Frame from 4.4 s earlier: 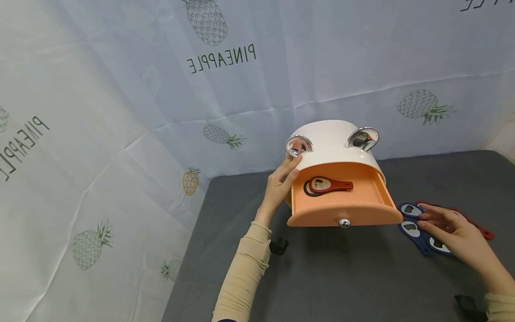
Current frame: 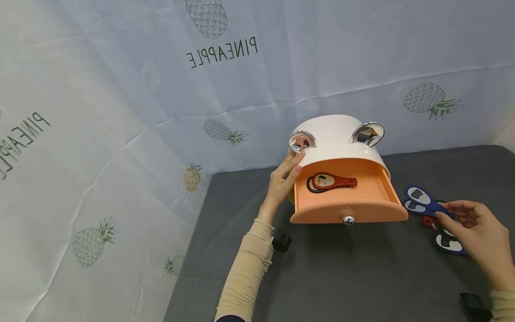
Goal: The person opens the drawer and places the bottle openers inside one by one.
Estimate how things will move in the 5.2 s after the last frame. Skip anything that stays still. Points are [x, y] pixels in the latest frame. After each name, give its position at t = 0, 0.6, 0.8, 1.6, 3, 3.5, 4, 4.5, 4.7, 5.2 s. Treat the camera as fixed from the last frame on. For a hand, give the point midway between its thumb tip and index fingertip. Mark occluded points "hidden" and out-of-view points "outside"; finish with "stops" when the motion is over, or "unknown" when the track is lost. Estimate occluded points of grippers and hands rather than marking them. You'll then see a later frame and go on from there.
blue bottle opener: [429, 203] [440, 192] [441, 189] [407, 177] [355, 181] [349, 180] [337, 184] [336, 189] [334, 189] [334, 194]
right hand: [447, 210] [464, 203] [468, 199] [436, 184] [378, 184] [368, 182] [354, 184] [352, 188] [351, 190] [352, 193]

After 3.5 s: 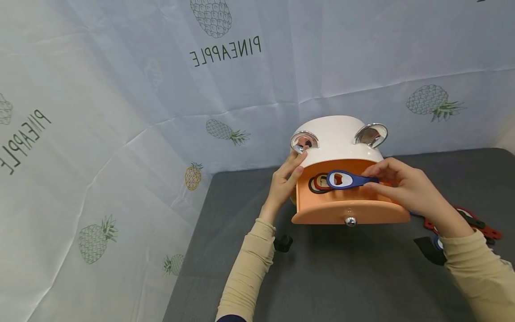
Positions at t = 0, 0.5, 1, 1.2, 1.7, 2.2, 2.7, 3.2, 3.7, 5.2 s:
blue bottle opener: [352, 181] [340, 185] [338, 189] [337, 189] [337, 195] stops
right hand: [371, 183] [357, 185] [355, 189] [354, 190] [355, 193] [355, 193] [353, 194] [351, 195] [351, 193] [361, 183]

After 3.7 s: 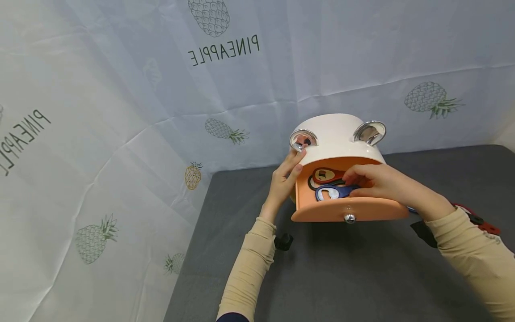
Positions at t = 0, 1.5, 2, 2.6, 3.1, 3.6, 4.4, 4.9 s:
blue bottle opener: [413, 210] [413, 210] [413, 210] [413, 210] [413, 210] [413, 210] [427, 215] [427, 214]
right hand: [350, 191] [360, 181] [382, 171] [414, 179] [443, 190] [447, 201] [437, 214] [437, 215]

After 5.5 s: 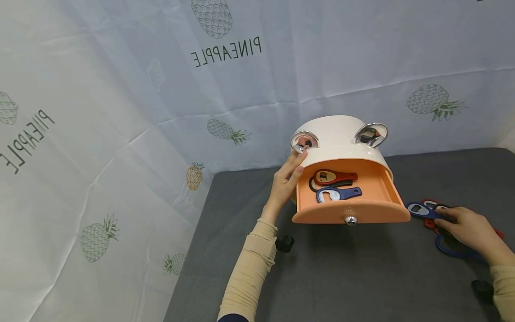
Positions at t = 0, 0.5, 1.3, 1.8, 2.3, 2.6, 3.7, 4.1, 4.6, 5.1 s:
blue bottle opener: [429, 214] [432, 206] [444, 193] [441, 183] [421, 178] [397, 178] [351, 186] [346, 186] [346, 190] [345, 193]
right hand: [444, 218] [446, 212] [462, 200] [461, 187] [440, 182] [415, 184] [367, 187] [362, 187] [359, 191] [360, 192]

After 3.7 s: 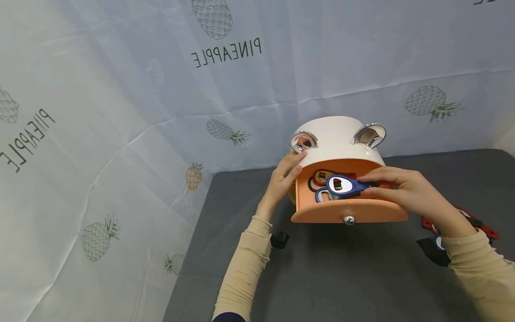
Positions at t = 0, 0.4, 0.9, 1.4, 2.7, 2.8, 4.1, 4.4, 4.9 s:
right hand: [365, 188] [360, 187] [358, 191] [359, 192] [359, 188] [359, 187] [405, 176] [418, 181] [444, 194]

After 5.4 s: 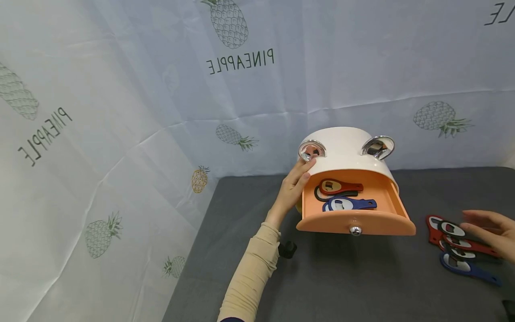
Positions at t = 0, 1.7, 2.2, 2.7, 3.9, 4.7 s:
black bottle opener: [463, 233] [462, 234] [461, 232] hidden [445, 190] [389, 187]
right hand: [472, 218] [477, 234] [470, 232] unknown

